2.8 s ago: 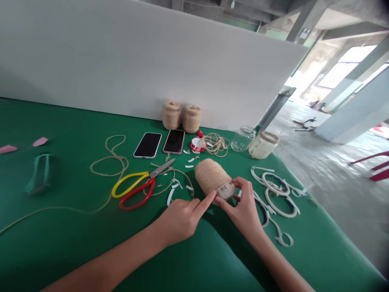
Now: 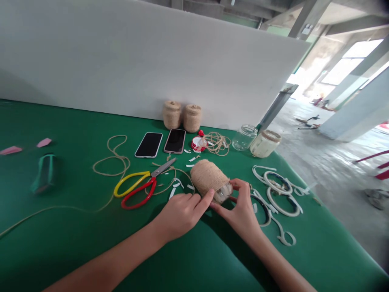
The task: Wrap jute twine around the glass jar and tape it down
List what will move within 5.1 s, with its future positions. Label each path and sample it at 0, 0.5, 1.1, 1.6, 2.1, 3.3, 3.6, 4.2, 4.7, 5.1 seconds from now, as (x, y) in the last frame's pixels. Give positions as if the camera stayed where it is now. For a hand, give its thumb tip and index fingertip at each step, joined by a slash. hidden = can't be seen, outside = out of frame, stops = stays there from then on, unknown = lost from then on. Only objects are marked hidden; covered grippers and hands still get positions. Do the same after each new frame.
left hand: (199, 204)/(212, 192) (203, 203)/(206, 198) (200, 204)/(208, 196) (199, 206)/(207, 200) (202, 208)/(212, 197) (203, 207)/(211, 196) (203, 206)/(208, 198) stops
right hand: (213, 203)/(228, 184) (214, 202)/(228, 184) (215, 201)/(230, 183) (213, 211)/(229, 183) (215, 202)/(228, 185) (213, 206)/(225, 184) (212, 206)/(227, 186) (211, 208)/(226, 185) (216, 211)/(212, 195) (216, 210)/(211, 195)

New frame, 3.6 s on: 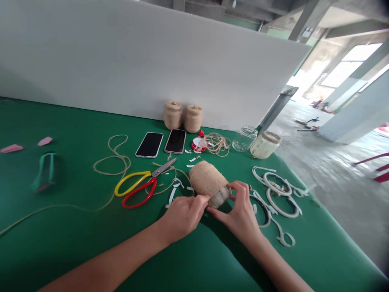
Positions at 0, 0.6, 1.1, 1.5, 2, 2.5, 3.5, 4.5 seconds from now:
red and yellow scissors: (145, 182) (145, 182) (145, 182) (145, 182) (144, 182) (143, 191) (163, 226) (194, 232)
loose length of jute twine: (176, 170) (176, 170) (176, 171) (176, 171) (171, 184) stops
left hand: (204, 206)/(209, 198) (205, 204)/(208, 202) (203, 202)/(206, 201) (204, 206)/(206, 199) (156, 180)/(149, 180) (144, 191)/(141, 190) (153, 241)/(162, 224) (182, 248)/(186, 239)
right hand: (213, 206)/(228, 186) (211, 209)/(227, 186) (217, 211)/(213, 195) (217, 210)/(212, 195) (217, 201)/(220, 185) (217, 199)/(222, 184) (217, 198)/(223, 182) (210, 197)/(216, 182)

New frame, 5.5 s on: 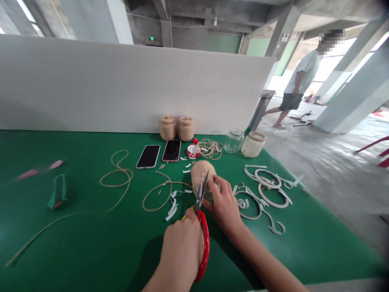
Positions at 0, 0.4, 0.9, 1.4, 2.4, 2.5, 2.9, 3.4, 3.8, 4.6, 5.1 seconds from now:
red and yellow scissors: (198, 221) (197, 223) (194, 223) (164, 209) (157, 211) stops
left hand: (188, 225)/(191, 223) (187, 226)/(190, 223) (185, 226)/(187, 223) (161, 213)/(159, 219) (190, 184)/(193, 184) (194, 182)/(198, 181) (198, 181)/(201, 184) (176, 176)/(173, 181) (180, 176)/(182, 179) (192, 180)/(201, 177) (194, 180)/(201, 178)
right hand: (205, 195)/(207, 181) (205, 196)/(208, 181) (204, 195)/(207, 180) (202, 195)/(207, 182) (203, 196)/(202, 183) (202, 196)/(201, 183) (202, 197)/(201, 184) (201, 197)/(202, 184) (200, 198)/(202, 185) (199, 194)/(200, 190) (202, 192)/(200, 188)

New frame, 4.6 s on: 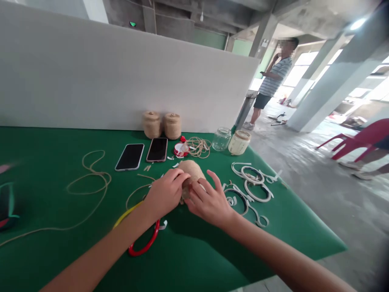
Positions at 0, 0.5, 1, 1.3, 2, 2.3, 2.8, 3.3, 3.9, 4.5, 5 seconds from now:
thin white tape roll: (235, 202) (235, 202) (235, 202) (235, 202) (234, 200) (234, 202) (204, 183) (182, 189) (195, 188) (194, 187) (198, 182)
left hand: (180, 182)/(189, 178) (182, 181)/(190, 179) (184, 182)/(191, 178) (186, 182)/(191, 179) (179, 181)/(189, 177) (177, 187)/(187, 183) (179, 189)/(190, 179) (166, 196)/(170, 188) (179, 204)/(181, 200) (173, 199)/(179, 199) (180, 207)/(183, 208)
right hand: (187, 197)/(189, 192) (191, 194)/(189, 191) (194, 197)/(189, 185) (193, 196)/(188, 188) (226, 204)/(220, 200) (240, 214)/(236, 213) (218, 191)/(215, 192) (195, 204)/(186, 202) (188, 207)/(184, 199) (187, 205)/(183, 196) (199, 198)/(192, 199)

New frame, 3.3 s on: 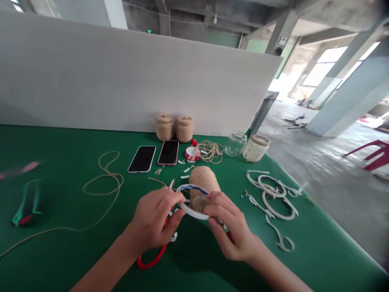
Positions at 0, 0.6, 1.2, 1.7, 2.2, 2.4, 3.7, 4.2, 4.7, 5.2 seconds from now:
thin white tape roll: (196, 201) (211, 200) (210, 200) (214, 194) (227, 181) (246, 171) (235, 188) stops
short white tape strip: hidden hidden hidden (206, 215) (209, 217) (195, 196) (199, 204) (198, 197) (202, 196) (203, 196)
left hand: (180, 209)/(185, 200) (193, 218)/(196, 216) (187, 212)/(194, 213) (194, 221)/(198, 224) (195, 225)/(201, 227) (188, 210)/(190, 215) (196, 201)/(196, 202) (195, 197)/(195, 197) (200, 195)/(200, 195) (200, 195)/(199, 196)
right hand: (212, 222)/(202, 219) (203, 223)/(200, 214) (202, 220)/(198, 210) (216, 214)/(207, 213) (236, 196)/(224, 198) (241, 180)/(233, 178) (208, 194)/(210, 197) (209, 192)/(212, 196) stops

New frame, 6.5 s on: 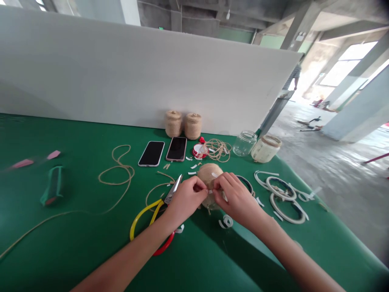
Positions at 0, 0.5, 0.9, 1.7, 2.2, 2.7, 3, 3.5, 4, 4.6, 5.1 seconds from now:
left hand: (208, 189)/(206, 191) (207, 190)/(204, 189) (205, 191)/(203, 191) (207, 192)/(204, 192) (208, 193)/(209, 194) (210, 191)/(214, 194) (209, 190)/(212, 195) (210, 191)/(214, 195) (210, 191)/(211, 196) stops

